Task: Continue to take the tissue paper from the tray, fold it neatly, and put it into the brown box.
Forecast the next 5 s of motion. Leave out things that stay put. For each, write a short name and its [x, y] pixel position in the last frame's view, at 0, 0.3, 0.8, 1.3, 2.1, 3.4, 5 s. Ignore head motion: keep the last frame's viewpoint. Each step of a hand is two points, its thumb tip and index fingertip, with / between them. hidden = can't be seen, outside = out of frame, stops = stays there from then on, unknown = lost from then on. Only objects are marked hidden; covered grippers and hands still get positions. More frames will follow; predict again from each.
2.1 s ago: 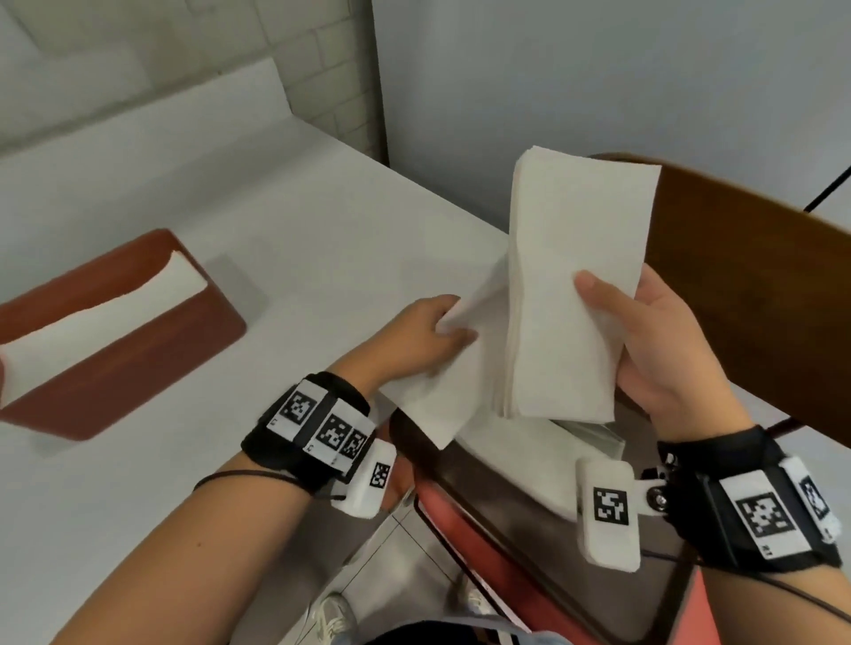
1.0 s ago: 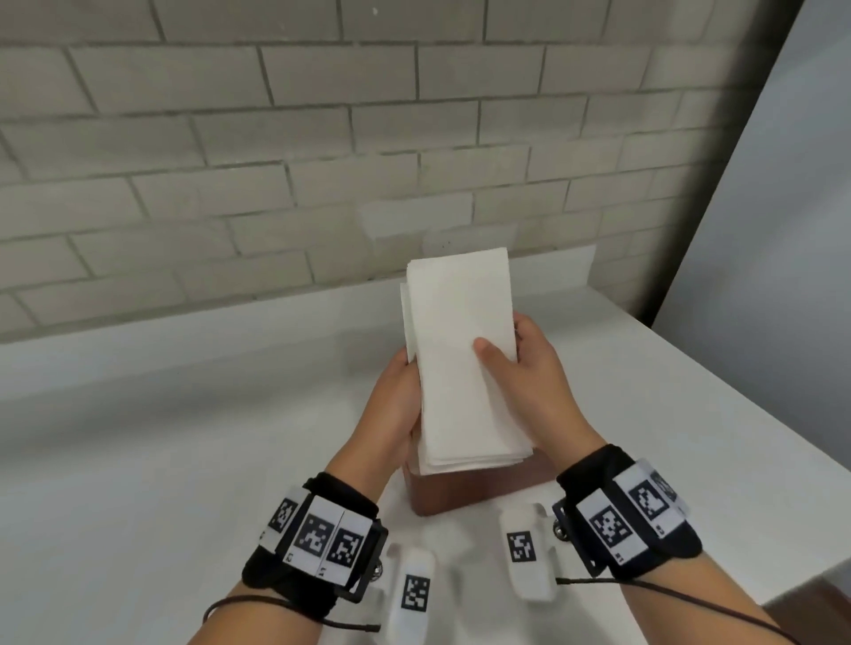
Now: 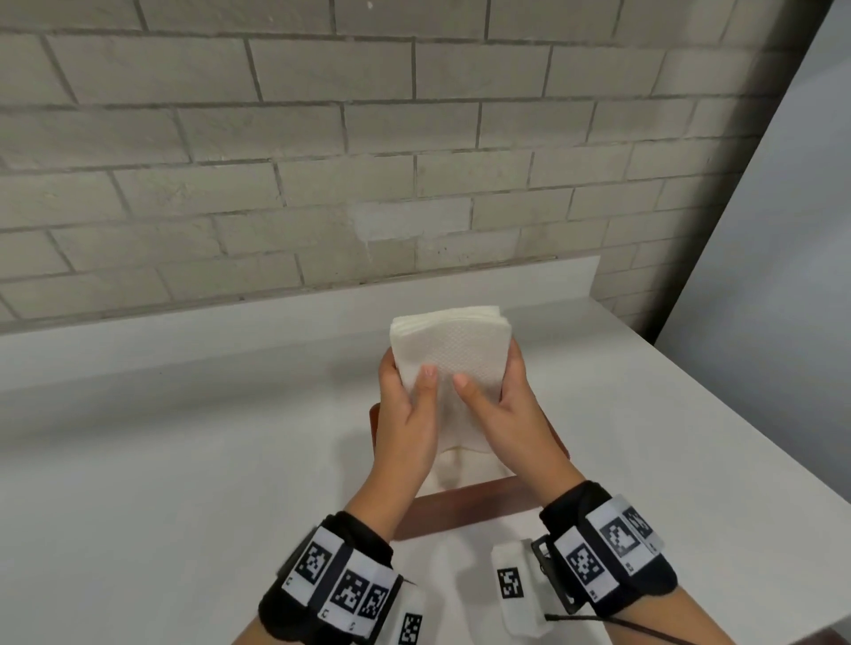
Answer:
stack of white tissue paper: [452, 370] [460, 363] [461, 372] [482, 359] [474, 417] [465, 444] [420, 421]
left hand: [437, 362]/[421, 339] [439, 353]/[411, 315] [443, 369]/[419, 332] [441, 364]/[444, 342] [433, 427]/[419, 389] [405, 441]/[407, 386] unknown
right hand: [457, 377]/[486, 324] [462, 362]/[514, 301] [457, 372]/[493, 320] [491, 346]/[547, 257] [496, 435]/[508, 378] [502, 421]/[501, 362] unknown

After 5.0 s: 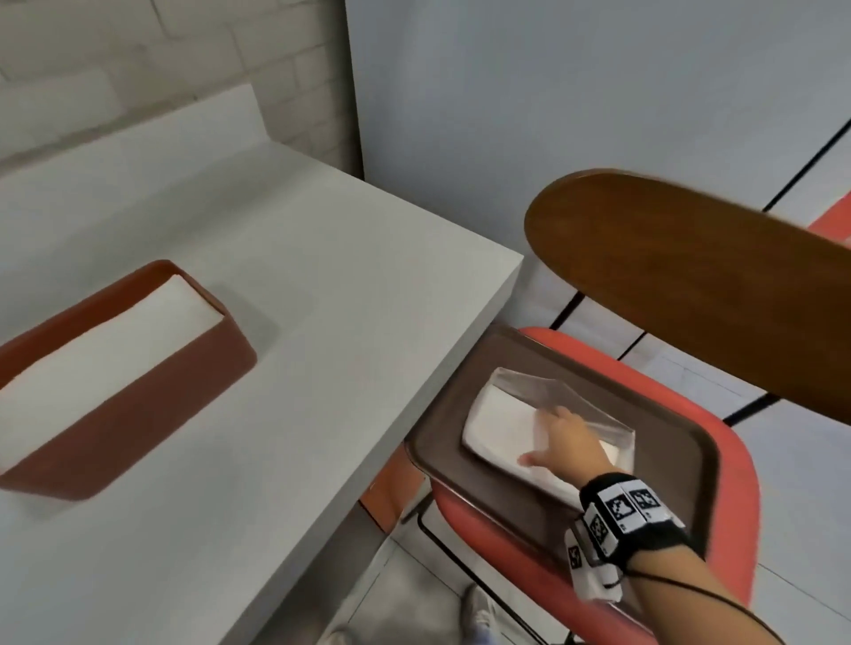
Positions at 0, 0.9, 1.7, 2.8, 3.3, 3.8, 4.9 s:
stack of white tissue paper: [516, 428] hidden [666, 341] [616, 296] [165, 321] outside outside

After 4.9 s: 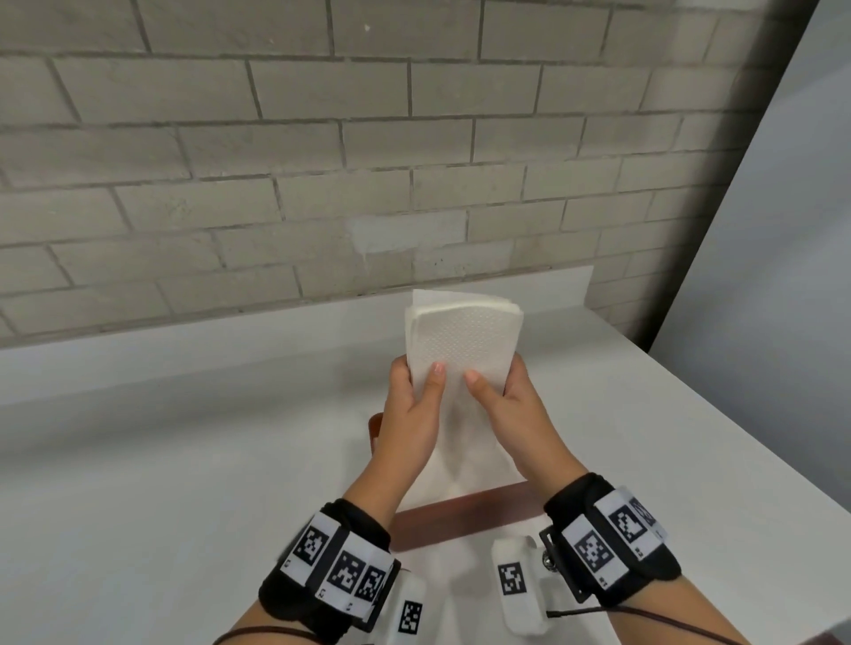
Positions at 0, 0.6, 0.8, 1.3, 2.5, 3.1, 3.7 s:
stack of white tissue paper: [463, 372] [457, 379] [460, 383] [466, 377] [469, 423] [460, 378] [483, 391]
left hand: [440, 357]/[434, 351] [428, 348]/[423, 324] [431, 343]/[411, 313] [438, 392]/[433, 376] [427, 416]/[407, 394] [454, 351]/[435, 314] [453, 379]/[445, 361]
right hand: [465, 368]/[475, 342] [465, 359]/[478, 334] [457, 360]/[480, 323] [476, 365]/[493, 339] [500, 425]/[521, 372] [472, 383]/[472, 375] [488, 375]/[499, 348]

